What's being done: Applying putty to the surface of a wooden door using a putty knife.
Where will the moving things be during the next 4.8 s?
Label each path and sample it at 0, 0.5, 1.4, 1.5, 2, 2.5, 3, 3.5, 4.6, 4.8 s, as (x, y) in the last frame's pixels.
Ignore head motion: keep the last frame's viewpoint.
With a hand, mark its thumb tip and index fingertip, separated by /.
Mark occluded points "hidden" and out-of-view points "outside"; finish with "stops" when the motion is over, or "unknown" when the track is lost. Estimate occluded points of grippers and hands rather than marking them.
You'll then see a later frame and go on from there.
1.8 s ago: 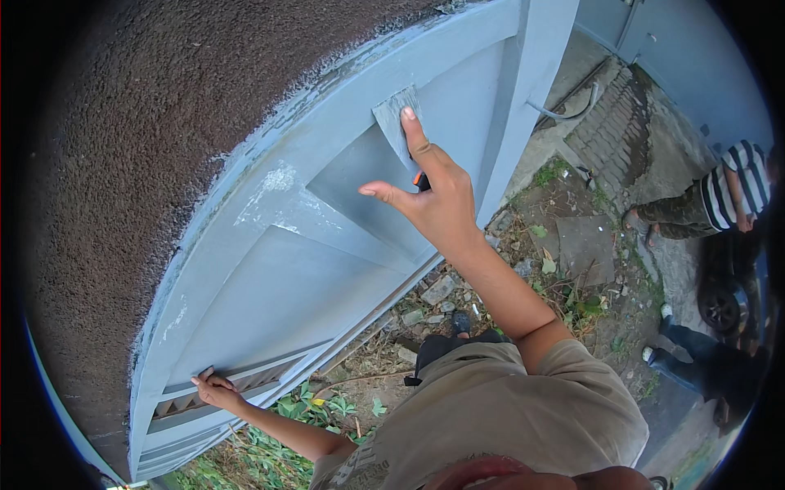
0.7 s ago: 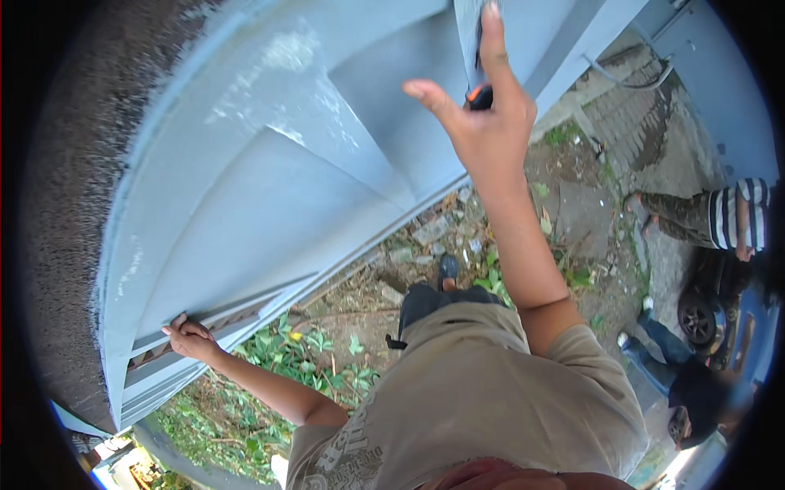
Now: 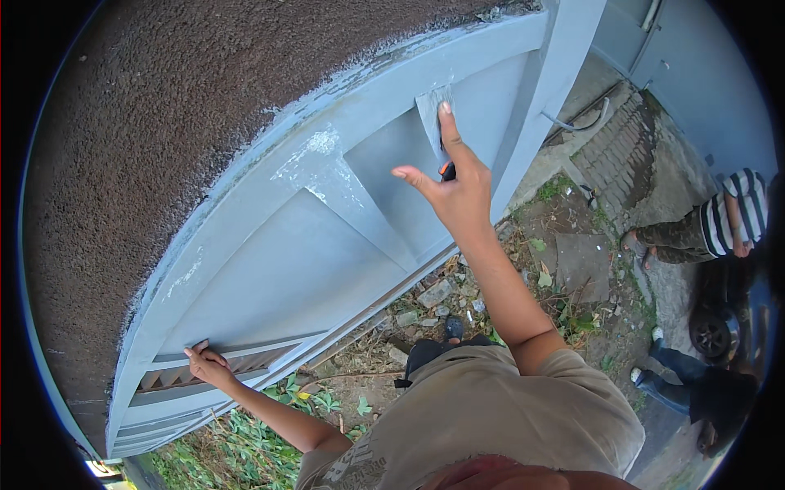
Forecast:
putty knife with black and orange handle: (443, 153) (442, 132) (481, 244) (487, 257) (460, 243) (409, 246) (372, 234) (385, 246) (381, 241) (388, 243)
left hand: (185, 352)/(207, 344) (185, 350)/(207, 343) (189, 350)/(210, 343) (189, 349)/(211, 343) (188, 351)/(210, 343) (133, 352)/(145, 330) (131, 357)/(140, 329) (129, 345)/(133, 317) (126, 349)/(130, 326) (128, 341)/(131, 318)
right hand: (394, 166)/(447, 93) (385, 157)/(447, 78) (475, 245)/(469, 222) (484, 264)/(485, 257) (464, 246)/(469, 255) (404, 254)/(410, 262) (367, 235)/(383, 261) (382, 243)/(391, 270) (375, 234)/(385, 266) (384, 236)/(395, 269)

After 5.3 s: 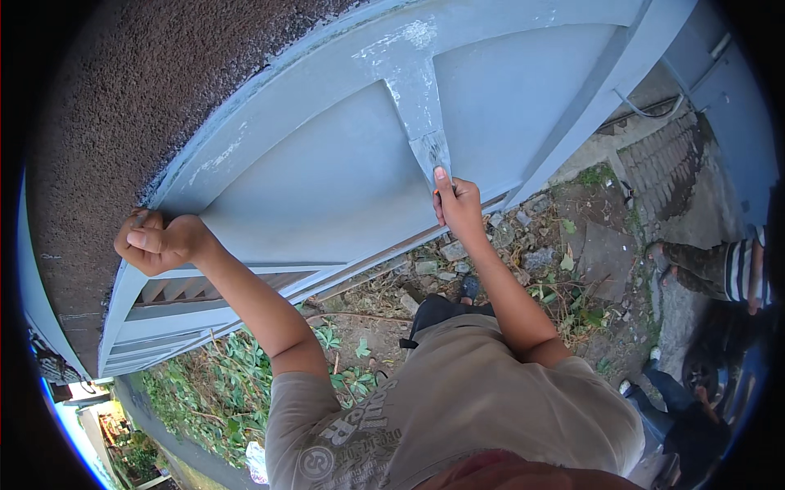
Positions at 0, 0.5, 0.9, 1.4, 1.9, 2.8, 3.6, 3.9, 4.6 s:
putty knife with black and orange handle: (438, 179) (435, 179) (439, 158) (433, 154) (426, 158) (445, 130) (501, 235) (477, 193) (449, 173)
left hand: (129, 238)/(143, 217) (131, 239)/(143, 222) (136, 238)/(146, 220) (143, 232)/(151, 220) (132, 222)/(139, 210) (140, 218)/(142, 213) (143, 209)/(144, 204) (148, 204)/(148, 204) (126, 237)/(122, 229)
right hand: (439, 170)/(439, 206) (433, 175)/(434, 211) (441, 149)/(436, 193) (439, 129)/(433, 179) (431, 140)/(426, 185) (447, 114)/(441, 165) (529, 204)/(525, 210) (542, 166)/(523, 181) (524, 179)/(502, 169)

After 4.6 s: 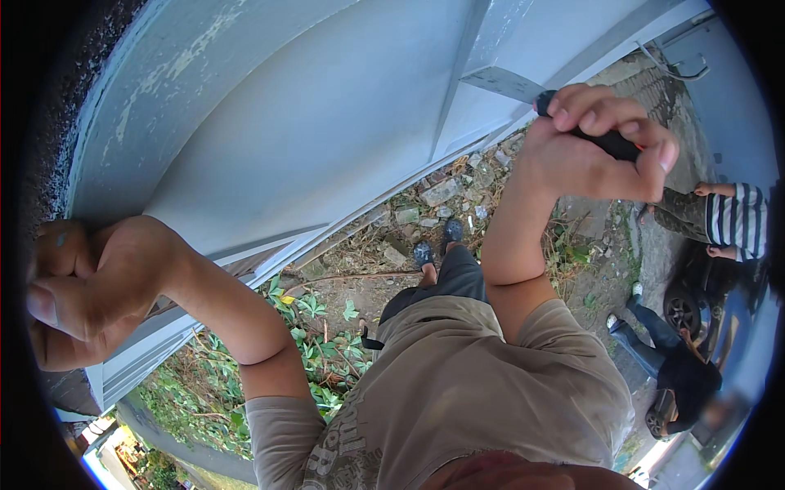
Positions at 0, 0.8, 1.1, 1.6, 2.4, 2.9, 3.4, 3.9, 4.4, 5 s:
putty knife with black and orange handle: (551, 105) (521, 86) (519, 88) (538, 107) (512, 95) (512, 95) (563, 113) (627, 82) (599, 78) (667, 58)
right hand: (656, 130)/(622, 112) (634, 134)/(616, 121) (624, 112)/(589, 94) (613, 104)/(587, 94) (570, 78)/(551, 84) (568, 84)/(545, 94) (689, 176)/(655, 137) (760, 167)/(705, 92) (731, 99)/(687, 81) unknown

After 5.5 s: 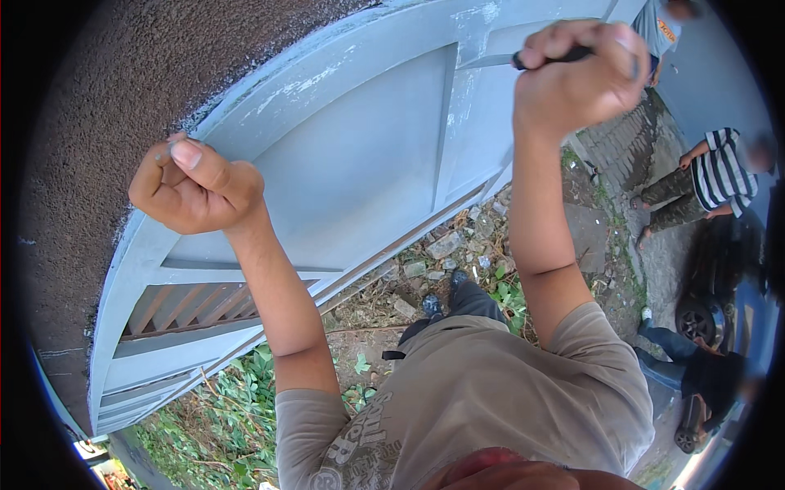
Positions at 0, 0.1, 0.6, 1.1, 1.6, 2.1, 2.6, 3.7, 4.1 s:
putty knife with black and orange handle: (525, 59) (531, 57) (530, 61) (507, 72) (506, 70) (583, 113) (538, 106) (513, 61) (556, 85)
left hand: (182, 144)/(171, 149) (178, 146)/(168, 151) (177, 137)/(163, 147) (174, 144)/(159, 154) (172, 146)/(156, 159) (161, 164)/(150, 171) (144, 157)/(139, 161) (157, 168)/(147, 172) (156, 165)/(147, 173)
right hand: (621, 33)/(586, 41) (624, 33)/(592, 40) (667, 38)/(615, 46) (603, 52)/(566, 53) (612, 62)/(570, 51) (738, 174)/(685, 118) (543, 27)/(528, 58) (623, 39)/(563, 38) (674, 114)/(606, 79)

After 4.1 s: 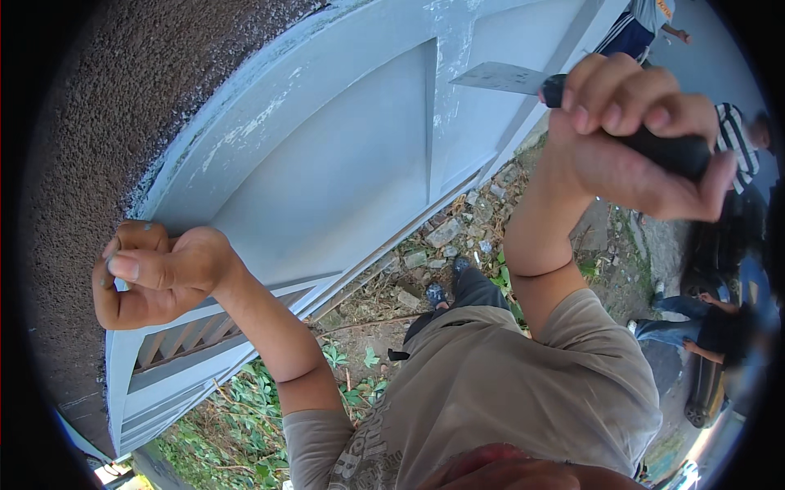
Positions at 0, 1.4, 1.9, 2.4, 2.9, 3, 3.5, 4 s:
putty knife with black and orange handle: (559, 92) (541, 120) (533, 125) (509, 123) (482, 189) (486, 211) (487, 262) (525, 211)
left hand: (116, 250)/(112, 254) (115, 243)/(107, 254) (113, 246)/(106, 257) (111, 252)/(105, 256) (107, 241)/(99, 244) (107, 235)/(99, 239) (103, 228)/(99, 227) (116, 224)/(110, 219)
right hand: (702, 134)/(625, 88) (681, 199)/(618, 143) (628, 151)/(573, 137) (570, 121)/(531, 122) (480, 189)/(485, 190) (480, 210)/(487, 203) (486, 278)/(485, 273) (536, 233)/(534, 217)

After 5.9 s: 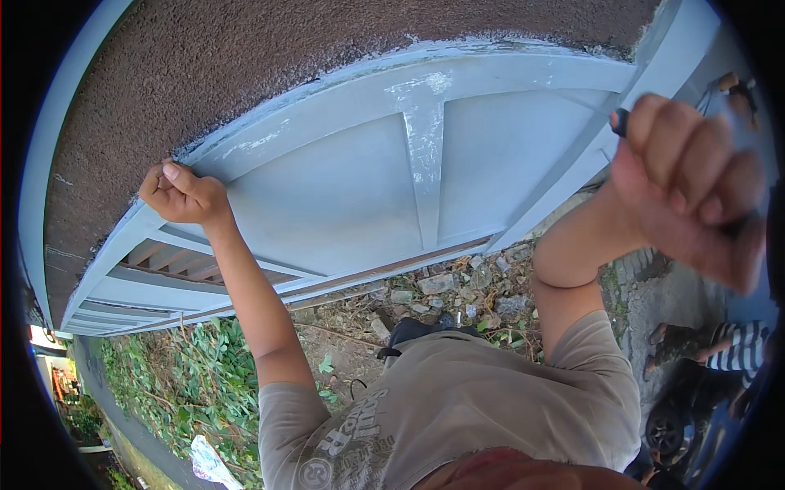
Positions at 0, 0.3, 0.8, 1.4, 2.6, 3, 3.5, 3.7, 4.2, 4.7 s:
putty knife with black and orange handle: (621, 121) (623, 91) (493, 56) (562, 85) (550, 92) (512, 66) (498, 55) (481, 61) (469, 99) (484, 257)

